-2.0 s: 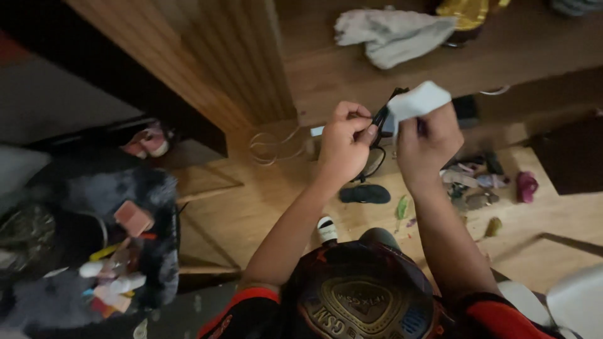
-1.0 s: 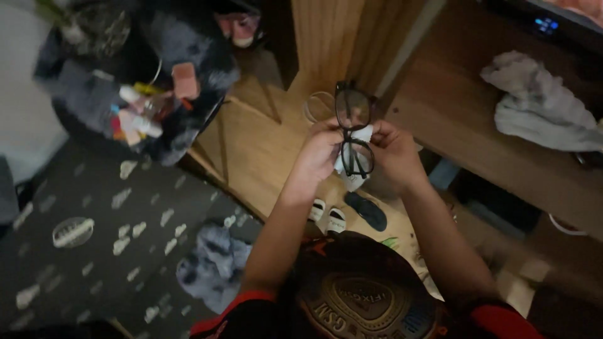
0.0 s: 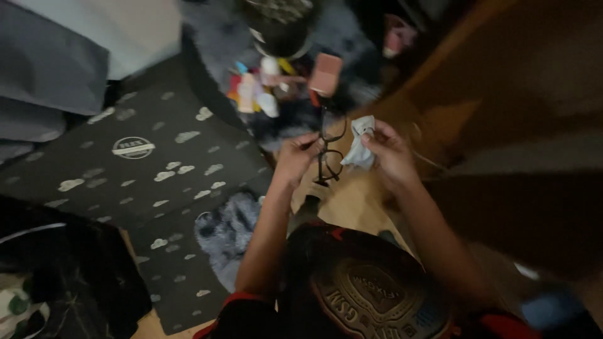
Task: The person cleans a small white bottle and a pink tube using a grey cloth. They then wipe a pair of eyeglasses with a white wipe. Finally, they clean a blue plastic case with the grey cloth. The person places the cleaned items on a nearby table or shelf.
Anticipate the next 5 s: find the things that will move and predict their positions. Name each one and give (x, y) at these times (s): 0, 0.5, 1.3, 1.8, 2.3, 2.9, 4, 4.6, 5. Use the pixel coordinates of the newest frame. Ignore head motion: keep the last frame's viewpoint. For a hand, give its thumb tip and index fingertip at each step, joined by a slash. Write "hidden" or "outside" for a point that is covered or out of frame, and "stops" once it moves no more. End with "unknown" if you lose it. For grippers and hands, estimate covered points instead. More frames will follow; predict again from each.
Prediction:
black-framed eyeglasses: (331, 146) (265, 80) (253, 40) (269, 14) stops
small white wipe: (360, 144) (301, 101) (309, 88) (334, 94) (427, 121) (472, 191) hidden hidden hidden
blue plastic case: (551, 309) (551, 309) (551, 309) (551, 309) (551, 309) (551, 309) (504, 242) (521, 272) (520, 272)
left hand: (323, 140)/(320, 137) (256, 77)/(263, 80) (241, 36)/(239, 45) (293, 56)/(292, 49) (418, 107)/(411, 94) (465, 188)/(474, 183) (537, 244)/(520, 237) (540, 272)/(542, 264) (543, 255)/(534, 251)
right hand: (362, 136)/(367, 122) (304, 82)/(307, 81) (306, 74)/(308, 71) (349, 74)/(340, 76) (444, 117)/(438, 114) (470, 223)/(476, 221) (504, 272)/(518, 264) (559, 301)/(566, 297) (587, 322)/(577, 305)

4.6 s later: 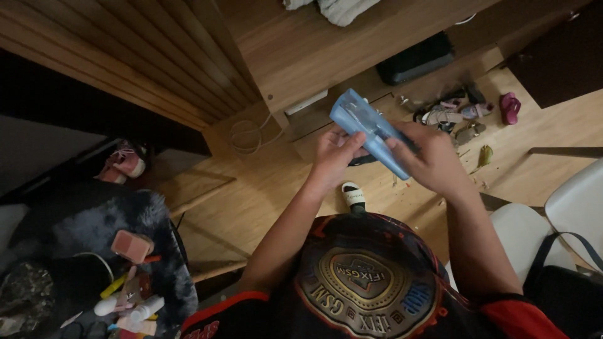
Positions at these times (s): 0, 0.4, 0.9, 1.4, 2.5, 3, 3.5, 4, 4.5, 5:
small white wipe: hidden hidden hidden (368, 100) (411, 118) (390, 123) (341, 127) (313, 93) (336, 76) (324, 123)
blue plastic case: (372, 133) (371, 135) (360, 136) (356, 135) (312, 91) (289, 51) (290, 59) (272, 38) (264, 35) (246, 25)
left hand: (366, 135)/(359, 128) (348, 131)/(345, 135) (327, 117)/(342, 118) (320, 113)/(338, 113) (274, 90)/(286, 78) (274, 43)/(253, 34) (281, 53)/(222, 28) (270, 58)/(236, 41) (277, 63)/(243, 47) (320, 111)/(297, 56)
right hand: (387, 145)/(386, 130) (409, 124)/(394, 124) (414, 108)/(399, 126) (378, 125)/(381, 104) (419, 107)/(415, 105) (399, 112)/(394, 115) (343, 115)/(345, 116) (321, 81)/(319, 85) (324, 68)/(332, 55) (306, 80)/(296, 79)

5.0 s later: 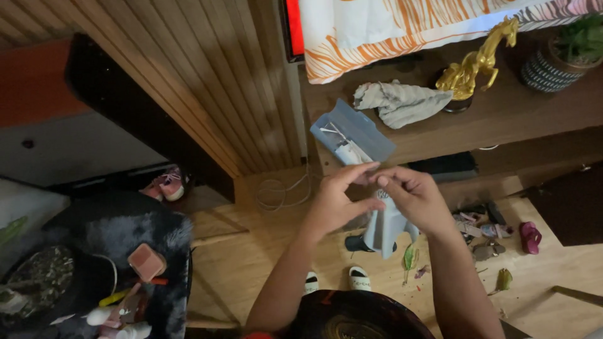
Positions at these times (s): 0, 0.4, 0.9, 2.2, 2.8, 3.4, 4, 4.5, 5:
small white wipe: (388, 221) (371, 200) (380, 194) (379, 180) (374, 181) (381, 203) (385, 199) (380, 200) (394, 188)
left hand: (387, 210)/(379, 162) (383, 224)/(372, 166) (361, 180)/(357, 174) (354, 177)/(341, 156) (348, 180)/(345, 179) (360, 200)/(372, 187) (380, 219)/(397, 214) (367, 205)/(355, 178) (309, 138)/(297, 129)
right hand: (381, 181)/(372, 178) (369, 192)/(364, 158) (380, 178)/(384, 166) (400, 184)/(408, 164) (396, 193)/(402, 178) (391, 193)/(393, 196) (388, 201)/(390, 194) (377, 206)/(385, 187) (398, 184)/(403, 178)

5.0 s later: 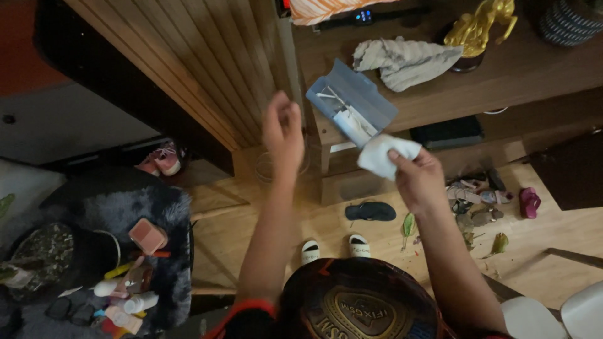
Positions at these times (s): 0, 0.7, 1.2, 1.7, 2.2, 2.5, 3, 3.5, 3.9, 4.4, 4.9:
small white wipe: (386, 155) (396, 127) (388, 90) (365, 95) (350, 111) (350, 123) (353, 127) (348, 131) (351, 133) (350, 139) (355, 137)
blue plastic case: (351, 102) (355, 96) (344, 103) (329, 115) (334, 122) (339, 124) (342, 127) (340, 125) (343, 127) (350, 131) (350, 129)
left hand: (296, 105)/(284, 95) (316, 89)/(307, 93) (312, 110)/(308, 110) (296, 125)/(291, 123) (306, 126)/(294, 127) (312, 127)/(300, 127) (317, 132)/(306, 131) (316, 135)/(304, 134) stops
right hand: (390, 151)/(396, 144) (410, 119)/(409, 113) (400, 78)/(402, 71) (371, 83)/(367, 73) (358, 111)/(346, 97) (353, 118)/(345, 88) (359, 121)/(364, 113) (356, 128)/(364, 86) (373, 125)/(376, 85) (368, 133)/(365, 93) (376, 133)/(373, 99)

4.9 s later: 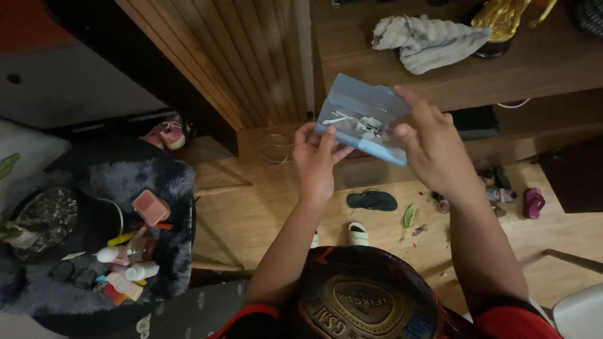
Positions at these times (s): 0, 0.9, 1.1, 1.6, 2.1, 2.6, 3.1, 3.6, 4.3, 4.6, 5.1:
blue plastic case: (367, 119) (364, 119) (365, 120) (359, 131) (364, 134) (376, 165) (371, 177) (380, 149) (361, 183) (356, 177) (399, 130)
grey cloth: (430, 42) (430, 42) (430, 42) (430, 42) (430, 42) (430, 42) (430, 42) (430, 42) (390, 73) (386, 83) (422, 151)
left hand: (330, 127)/(317, 125) (333, 129)/(318, 126) (325, 128)/(312, 126) (324, 125)/(314, 116) (353, 138)/(316, 116) (358, 162)/(330, 146) (371, 180)/(359, 175) (373, 195)/(369, 191) (338, 167)/(371, 159) (337, 162)/(362, 158) (397, 162)/(412, 162)
right hand: (395, 124)/(393, 88) (375, 136)/(378, 98) (425, 116)/(420, 106) (419, 119)/(391, 124) (383, 145)/(392, 121) (393, 179)/(397, 158) (381, 197)/(384, 189) (388, 169)/(386, 164) (411, 67)/(418, 42) (404, 64)/(409, 57) (376, 192)/(365, 169)

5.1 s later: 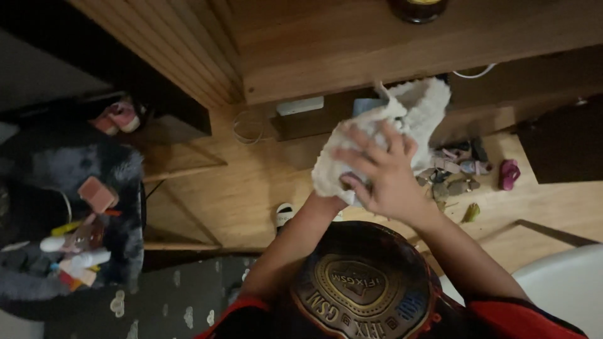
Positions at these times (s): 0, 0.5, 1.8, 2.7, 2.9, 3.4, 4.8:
blue plastic case: (366, 108) (384, 194) (416, 195) (410, 124) (416, 125) (404, 102) (426, 176)
grey cloth: (382, 132) (400, 138) (439, 175) (412, 188) (415, 185) (416, 164) (460, 170)
left hand: (364, 142)/(380, 142) (395, 147)/(396, 132) (430, 213)/(409, 208) (412, 126)/(386, 97) (430, 135)/(408, 95) (402, 108)/(399, 84) (457, 171)/(449, 130)
right hand: (340, 175)/(329, 151) (406, 159)/(417, 121) (443, 153)/(429, 148) (416, 168)/(418, 150) (418, 165)/(432, 139) (397, 184)/(391, 163) (449, 152)/(453, 141)

